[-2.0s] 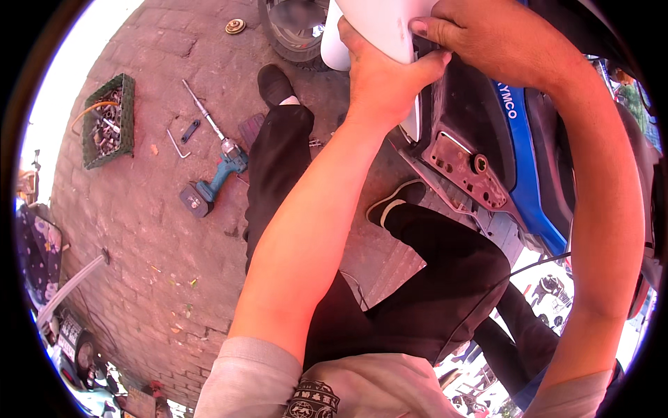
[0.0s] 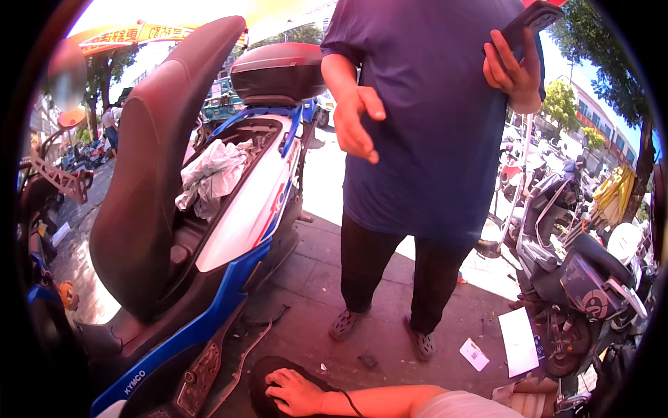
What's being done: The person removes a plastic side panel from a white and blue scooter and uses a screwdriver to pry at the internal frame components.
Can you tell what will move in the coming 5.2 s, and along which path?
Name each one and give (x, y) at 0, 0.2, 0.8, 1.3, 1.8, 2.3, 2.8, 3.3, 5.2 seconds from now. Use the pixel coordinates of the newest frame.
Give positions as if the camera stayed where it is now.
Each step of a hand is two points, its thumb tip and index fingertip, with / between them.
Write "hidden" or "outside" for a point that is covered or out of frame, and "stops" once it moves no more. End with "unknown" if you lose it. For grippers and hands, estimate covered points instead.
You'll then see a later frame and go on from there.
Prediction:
right hand: (279, 401)/(270, 393) (278, 408)/(271, 400) outside/(264, 413) (274, 417)/(262, 410) outside/(262, 415) outside/(261, 414) outside/(262, 413) stops

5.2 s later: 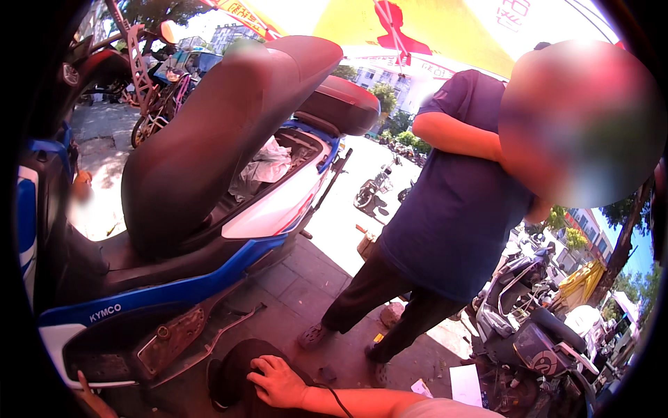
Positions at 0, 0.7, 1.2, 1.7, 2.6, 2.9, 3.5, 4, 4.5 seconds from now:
dark plastic scooter footboard panel: (134, 353) (134, 353) (134, 353) (134, 353) (134, 353) (127, 356) (129, 352) (131, 356) (114, 351)
right hand: (258, 387)/(250, 376) (64, 346)/(86, 365) unknown

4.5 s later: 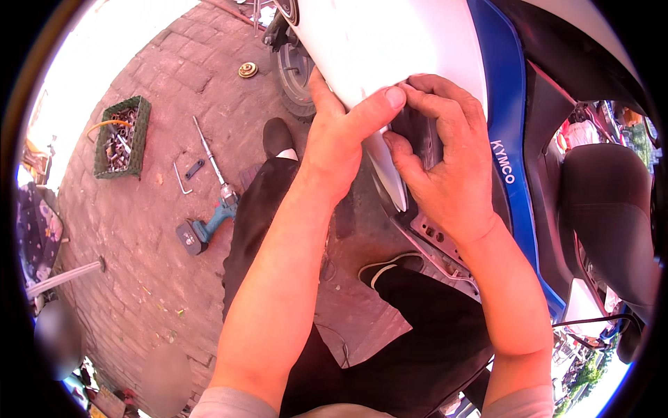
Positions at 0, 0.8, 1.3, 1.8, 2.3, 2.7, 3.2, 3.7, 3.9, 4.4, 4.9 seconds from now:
dark plastic scooter footboard panel: (423, 167) (449, 197) (454, 205) (449, 205) (448, 207) (450, 203) (452, 203) (444, 203) (447, 204) (439, 199) (429, 194)
left hand: (398, 95)/(361, 59) (352, 77)/(362, 69) (333, 67)/(348, 60) (328, 64)/(345, 59) (326, 63)/(352, 59) (343, 71)/(358, 61) (350, 102)/(351, 81) (371, 123)/(354, 98) (378, 126)/(353, 98) (367, 123)/(345, 98) (336, 109)/(334, 96)
right hand: (402, 139)/(410, 95) (435, 257)/(446, 244) (480, 271)/(474, 270) (483, 255)/(478, 252) (484, 264)/(480, 260) (485, 264)/(481, 262) (474, 261)/(475, 256) (479, 263)/(469, 260) (481, 263)/(470, 257) (477, 257)/(468, 252) (468, 253)/(458, 249)

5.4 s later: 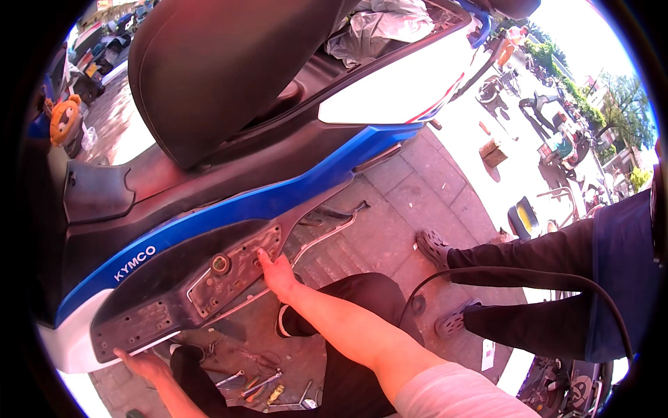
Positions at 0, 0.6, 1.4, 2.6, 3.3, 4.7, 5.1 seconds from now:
yellow-handled screwdriver: (276, 394) (276, 394) (276, 394) (276, 394) (269, 389) (92, 379) (79, 365)
dark plastic scooter footboard panel: (179, 295) (178, 295) (151, 319) stops
left hand: (115, 351)/(116, 336) (118, 350)/(120, 335) (110, 359)/(116, 338) (122, 402)/(126, 400) (109, 384)/(110, 368) (106, 349)/(104, 346) (103, 355)/(98, 349)
right hand: (260, 250)/(260, 249) (260, 249)/(267, 251) (259, 347)/(259, 338) (300, 395)/(296, 394) (280, 392)/(275, 388) (95, 389)/(83, 384) unknown

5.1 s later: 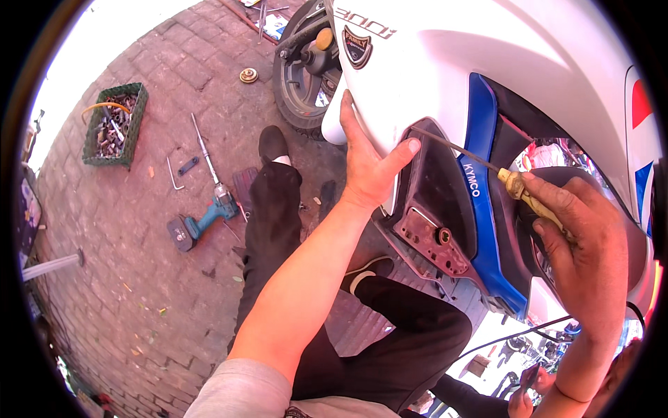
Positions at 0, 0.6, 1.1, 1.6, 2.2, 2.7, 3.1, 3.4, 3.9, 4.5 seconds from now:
yellow-handled screwdriver: (511, 182) (509, 153) (495, 205) (513, 187) (519, 153) (493, 198) (492, 207) (505, 191) (440, 278) hidden
dark plastic scooter footboard panel: (425, 196) (425, 196) (425, 196) (425, 196) (425, 196) (425, 196) (425, 196) (425, 196) (425, 196) (406, 202)
left hand: (416, 144)/(353, 91) (430, 151)/(357, 100) (426, 149)/(353, 95) (425, 146)/(355, 92) (430, 145)/(359, 91) (423, 149)/(352, 92) (425, 148)/(353, 92) (425, 151)/(352, 92) (368, 111)/(373, 92) (346, 100)/(380, 101)
right hand: (552, 229)/(537, 185) (565, 192)/(536, 153) (529, 250)/(516, 205) (545, 227)/(537, 183) (558, 185)/(540, 150) (515, 243)/(510, 200) (503, 244)/(505, 209) (529, 225)/(528, 191) (451, 293)/(461, 277) (420, 162)/(433, 141)

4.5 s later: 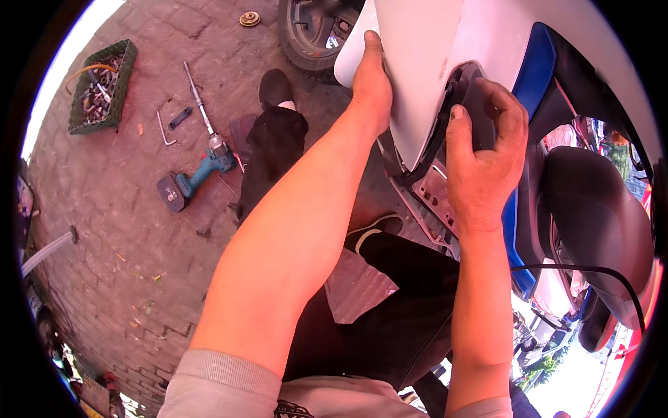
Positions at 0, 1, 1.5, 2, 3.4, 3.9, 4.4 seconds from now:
dark plastic scooter footboard panel: (436, 159) (451, 151) (453, 150) (448, 148) (461, 138) stops
left hand: (369, 32)/(408, 40) (410, 30)/(438, 29) (399, 34)/(427, 30) (391, 35)/(417, 31) (385, 42)/(403, 41) (384, 45)/(403, 44) (380, 38)/(400, 36)
right hand: (464, 112)/(483, 89) (468, 94)/(478, 71) (471, 86)/(493, 87) (462, 89)/(482, 101) (566, 99)/(536, 126) (557, 100)/(529, 130) (524, 121)/(510, 114)

